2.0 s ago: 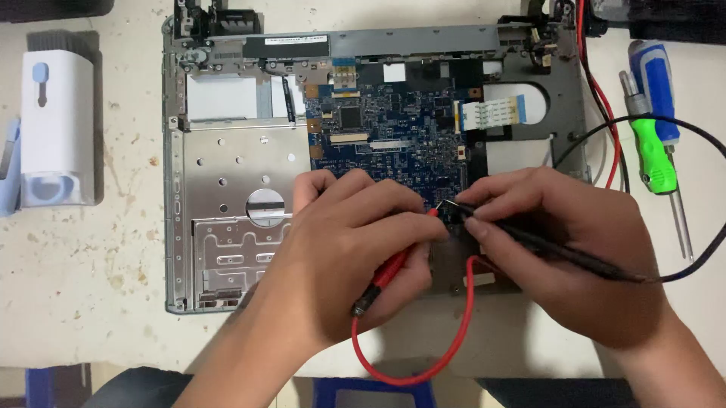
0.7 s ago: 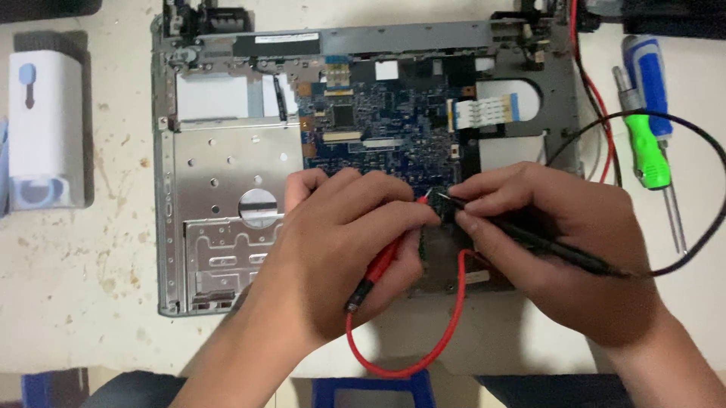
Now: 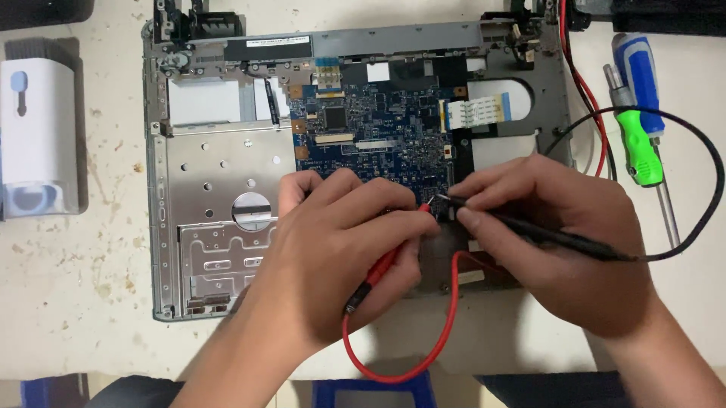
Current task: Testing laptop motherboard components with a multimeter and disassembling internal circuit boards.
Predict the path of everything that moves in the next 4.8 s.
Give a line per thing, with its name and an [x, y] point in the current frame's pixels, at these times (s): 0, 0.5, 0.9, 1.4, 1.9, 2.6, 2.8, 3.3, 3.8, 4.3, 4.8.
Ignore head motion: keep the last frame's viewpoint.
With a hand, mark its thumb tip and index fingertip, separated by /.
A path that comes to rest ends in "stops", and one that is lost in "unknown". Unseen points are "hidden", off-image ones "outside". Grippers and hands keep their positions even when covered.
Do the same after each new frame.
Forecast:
red multimeter probe: [382, 266] [385, 266] [384, 267] [383, 266] [383, 268] [377, 257] [389, 224] [647, 77] [635, 78] [651, 83] [651, 83]
black multimeter probe: [533, 230] [540, 233] [541, 236] [550, 225] [551, 213] [511, 296] [520, 285] outside outside outside outside
large blue motherboard: [372, 147] [372, 147] [372, 147] [372, 147] [372, 147] [372, 147] [372, 147] [372, 147] [383, 153] [382, 124] [423, 184]
left hand: [408, 234]/[430, 238] [381, 244]/[426, 242] [409, 235]/[431, 242] [392, 235]/[424, 244] [385, 238]/[428, 239] [415, 231]/[366, 260] [426, 256]/[368, 183] [364, 218]/[377, 182] [355, 197]/[308, 125] [306, 153]/[306, 107] [282, 167]/[309, 199]
right hand: [470, 219]/[473, 216] [475, 225]/[481, 222] [476, 226]/[484, 226] [478, 210]/[484, 206] [487, 194]/[495, 192] [457, 230]/[402, 204] [442, 231]/[414, 215] [677, 101]/outside [712, 81]/[669, 173] [496, 129]/[543, 83] [487, 152]/[456, 126]

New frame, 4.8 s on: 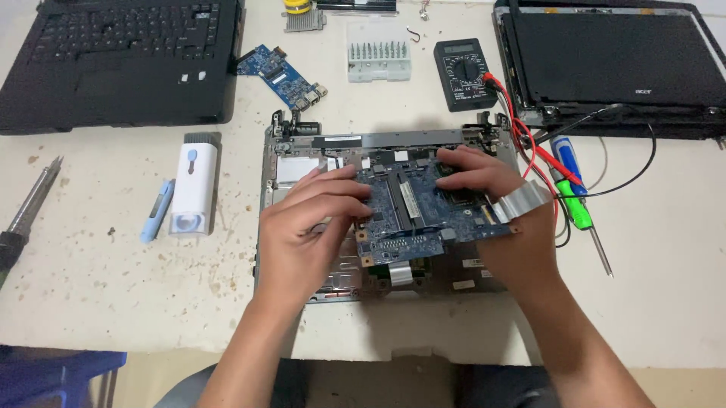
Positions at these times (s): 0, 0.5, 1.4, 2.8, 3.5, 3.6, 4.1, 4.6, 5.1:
large blue motherboard: [425, 210] [380, 183] [295, 183] [305, 173] stops
narrow blue circuit board with USB ports: [280, 77] [280, 77] [280, 77] [289, 24] [437, 173] [436, 163] [433, 184] [421, 190] [429, 191]
left hand: [354, 202]/[367, 217] [327, 200]/[332, 188] [250, 212]/[260, 197] [316, 85]/[330, 64] [429, 210]/[415, 176] [419, 206]/[419, 182] [411, 208]/[410, 190] [411, 208]/[412, 199] [416, 213]/[419, 207]
right hand: [461, 199]/[442, 184] [439, 204]/[436, 198] [472, 184]/[467, 161] [473, 195]/[472, 165] [448, 200]/[434, 182] [440, 205]/[434, 189] [437, 216]/[441, 204] [465, 184]/[463, 171] [468, 187]/[471, 174]

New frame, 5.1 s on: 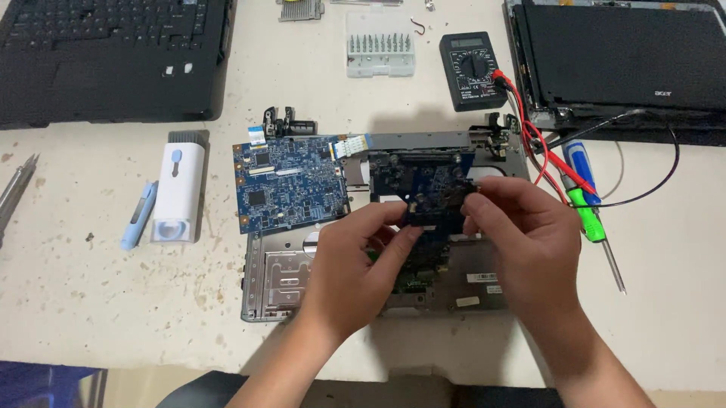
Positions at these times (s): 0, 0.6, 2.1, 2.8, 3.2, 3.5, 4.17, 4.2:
narrow blue circuit board with USB ports: [429, 204] [426, 214] [413, 200] [419, 203] [421, 202] [423, 200] [432, 207] [429, 211]
left hand: [415, 229]/[418, 222] [413, 225]/[421, 212] [407, 221]/[424, 209] [419, 244]/[432, 214] [422, 250]/[431, 218] [422, 248]/[431, 216] [412, 221]/[403, 185] [408, 217]/[398, 187]
right hand: [472, 200]/[475, 184] [462, 208]/[464, 202] [438, 223]/[436, 215] [444, 219]/[442, 216] [430, 236]/[429, 216] [435, 232]/[433, 214] [431, 239]/[409, 238] [427, 243]/[408, 247]

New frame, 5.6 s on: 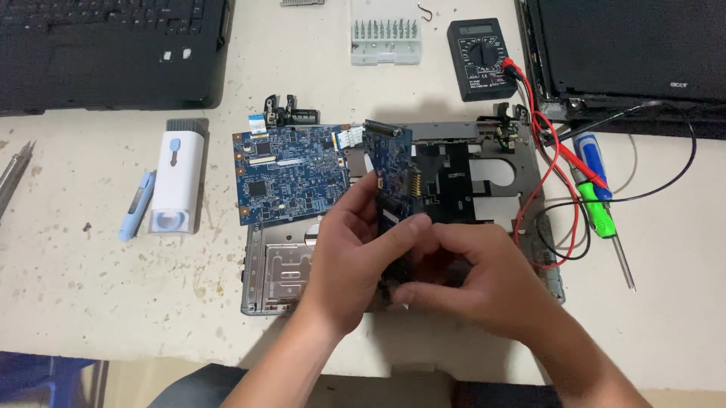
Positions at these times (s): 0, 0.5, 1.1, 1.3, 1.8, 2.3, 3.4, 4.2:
red multimeter probe: [583, 167] [583, 167] [584, 163] [590, 164] [614, 157] stops
narrow blue circuit board with USB ports: [394, 206] [395, 208] [413, 211] [414, 211] [455, 229] [550, 224] [519, 247] [519, 250]
left hand: [422, 219]/[414, 188] [415, 221]/[392, 175] [423, 225]/[393, 180] [419, 223]/[390, 180] [454, 247]/[441, 191] [499, 307]/[502, 242] [514, 329]/[512, 267] [527, 346]/[526, 291]
right hand: [395, 295]/[410, 280] [475, 220]/[485, 213] [578, 209]/[559, 199] [573, 229]/[562, 238] [568, 200]/[556, 178] [604, 188]/[597, 164] [544, 210]/[544, 186] [525, 212]/[534, 223]

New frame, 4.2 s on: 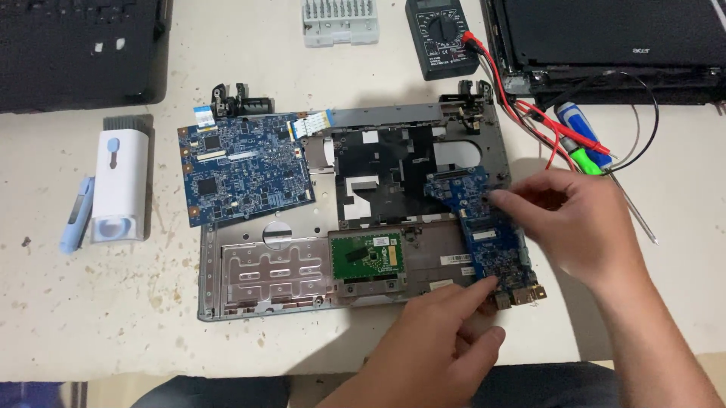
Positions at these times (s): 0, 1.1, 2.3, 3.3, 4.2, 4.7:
narrow blue circuit board with USB ports: [490, 235] [501, 214] [467, 223] [470, 231] [438, 191] [427, 176]
left hand: [498, 333]/[498, 277] [488, 325]/[502, 266] [419, 256]/[404, 202] [421, 278]/[415, 231] [425, 256]/[407, 203] [403, 231]/[412, 225]
right hand: [495, 195]/[504, 206] [532, 182]/[536, 163] [534, 212]/[535, 214] [533, 209]/[532, 211] [454, 185]/[454, 134] [431, 181]/[436, 142]

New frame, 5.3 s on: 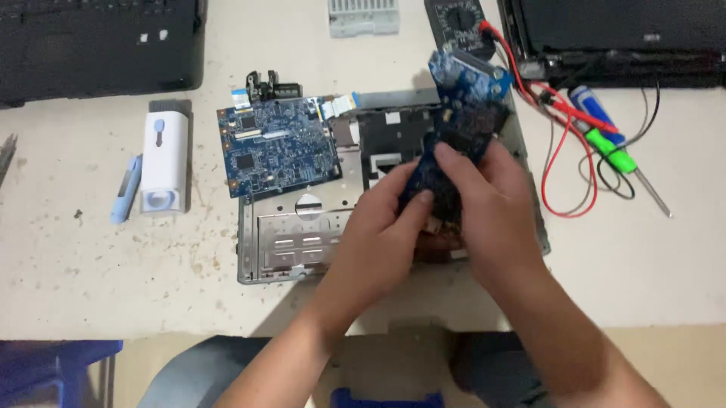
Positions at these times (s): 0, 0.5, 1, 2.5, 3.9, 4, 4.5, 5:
narrow blue circuit board with USB ports: [456, 138] [438, 177] [440, 168] [456, 203] [439, 189] [432, 163] [417, 177] [428, 167]
left hand: [429, 189]/[446, 165] [434, 244]/[436, 246] [426, 233]/[428, 227] [454, 264]/[450, 244] [449, 247]/[474, 240] [456, 237]/[469, 181] [407, 210]/[413, 154] [422, 209]/[417, 171]
right hand: [446, 147]/[444, 149] [441, 215]/[431, 205] [436, 209]/[423, 195] [492, 242]/[481, 172] [473, 230]/[472, 190] [438, 226]/[434, 182] [438, 181]/[432, 161] [590, 133]/[594, 105]

